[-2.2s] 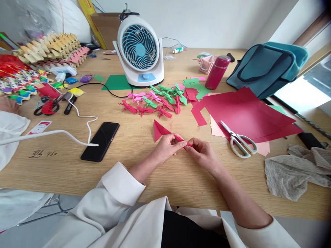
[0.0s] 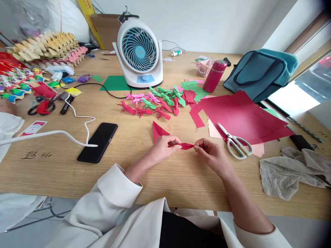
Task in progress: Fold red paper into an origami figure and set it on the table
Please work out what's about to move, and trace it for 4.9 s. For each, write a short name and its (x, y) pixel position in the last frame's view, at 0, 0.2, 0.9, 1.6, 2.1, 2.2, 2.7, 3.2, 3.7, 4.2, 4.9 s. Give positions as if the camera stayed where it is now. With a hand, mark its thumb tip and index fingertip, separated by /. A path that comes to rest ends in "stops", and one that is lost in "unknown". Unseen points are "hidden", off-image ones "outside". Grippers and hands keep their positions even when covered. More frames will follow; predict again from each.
narrow red origami figure: (184, 146) (185, 150) (188, 161) (189, 161) (191, 161) stops
left hand: (182, 147)/(181, 149) (183, 150)/(182, 151) (183, 159)/(187, 161) (186, 166)/(188, 167) (188, 162)/(185, 167) (188, 162)/(185, 166) (189, 162)/(186, 166) (188, 161)/(188, 166) stops
right hand: (194, 147)/(195, 150) (200, 151)/(199, 149) (196, 166)/(192, 166) (195, 168)/(195, 173) (195, 166)/(195, 170) (198, 167)/(198, 170) (197, 166)/(196, 168) (194, 164)/(197, 168) (195, 163)/(198, 169) (197, 164)/(199, 169) (204, 174)/(193, 166)

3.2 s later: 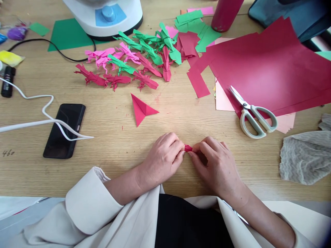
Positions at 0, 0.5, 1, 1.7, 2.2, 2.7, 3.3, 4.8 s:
narrow red origami figure: (187, 148) (188, 148) (187, 149) (189, 148) (188, 148) (189, 149) (188, 149) (182, 124)
left hand: (182, 149)/(182, 154) (181, 149)/(182, 153) (180, 150)/(184, 151) (181, 149)/(184, 151) (181, 150)/(184, 151) (183, 148)/(184, 150) (180, 149)/(183, 151) (180, 130)/(177, 132)
right hand: (191, 151)/(194, 155) (192, 149)/(197, 156) (194, 150)/(197, 156) (203, 165)/(189, 154) (204, 166)/(193, 156) (206, 167)/(195, 155) (206, 166)/(192, 155) (180, 132)/(182, 134)

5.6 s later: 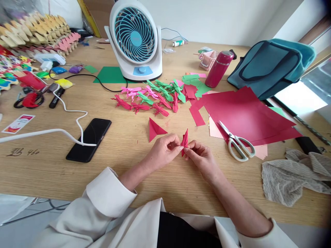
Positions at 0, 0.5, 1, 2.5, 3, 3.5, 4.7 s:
narrow red origami figure: (185, 143) (183, 143) (183, 146) (181, 151) (184, 159) (185, 161) (181, 161)
left hand: (182, 147)/(177, 150) (185, 148)/(182, 149) (184, 150)/(177, 153) (181, 150)/(183, 151) (181, 156)/(185, 160) (178, 162)/(179, 165) (177, 159)/(175, 164)
right hand: (183, 148)/(186, 153) (182, 150)/(186, 154) (185, 147)/(185, 148) (188, 156)/(186, 153) (189, 164)/(187, 167) (190, 167)/(187, 171) (185, 163)/(186, 167)

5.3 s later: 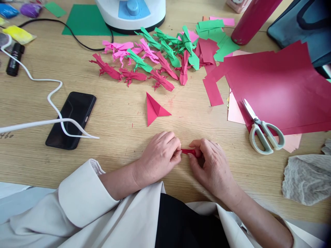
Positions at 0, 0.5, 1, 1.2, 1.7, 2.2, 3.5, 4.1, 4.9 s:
narrow red origami figure: (188, 152) (188, 151) (191, 151) (190, 152) (191, 153) (192, 153) (192, 153) (198, 159) (195, 129)
left hand: (177, 148)/(176, 153) (179, 149)/(184, 150) (178, 161)/(185, 154) (177, 162)/(184, 155) (174, 161)/(187, 155) (175, 161)/(186, 154) (178, 165)/(186, 154) (173, 168)/(186, 157) (200, 137)/(188, 137)
right hand: (192, 154)/(191, 152) (195, 155)/(189, 149) (196, 155)/(189, 149) (196, 156)/(189, 150) (203, 158)/(195, 159) (203, 159)/(195, 158) (201, 158)/(196, 158) (198, 158)/(197, 160) (195, 136)/(197, 136)

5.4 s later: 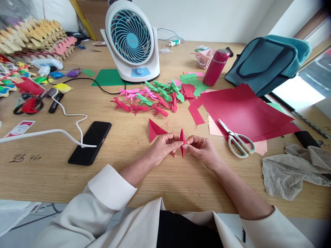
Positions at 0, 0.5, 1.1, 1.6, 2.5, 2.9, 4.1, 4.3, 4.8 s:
narrow red origami figure: (182, 143) (182, 142) (179, 143) (180, 143) (178, 139) (178, 138) (179, 133) stops
left hand: (187, 143)/(182, 143) (187, 145)/(181, 144) (184, 144)/(180, 145) (184, 146)/(180, 147) (183, 141)/(178, 143) (184, 143)/(179, 144) (184, 141)/(179, 144) (182, 141)/(177, 144) (180, 141)/(175, 144)
right hand: (182, 146)/(186, 148) (181, 147)/(185, 152) stops

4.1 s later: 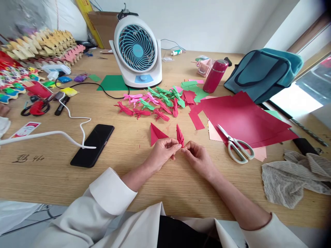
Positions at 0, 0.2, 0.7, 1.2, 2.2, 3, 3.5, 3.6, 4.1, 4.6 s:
narrow red origami figure: (180, 138) (179, 137) (179, 138) (179, 137) (164, 128) (163, 129) stops
white-handled scissors: (233, 143) (233, 143) (233, 143) (233, 143) hidden (185, 159) stops
left hand: (185, 145)/(180, 148) (183, 145)/(178, 148) (181, 145)/(176, 148) (179, 143)/(175, 147) (170, 133)/(166, 135) (168, 133)/(166, 134) (168, 135)/(166, 135) stops

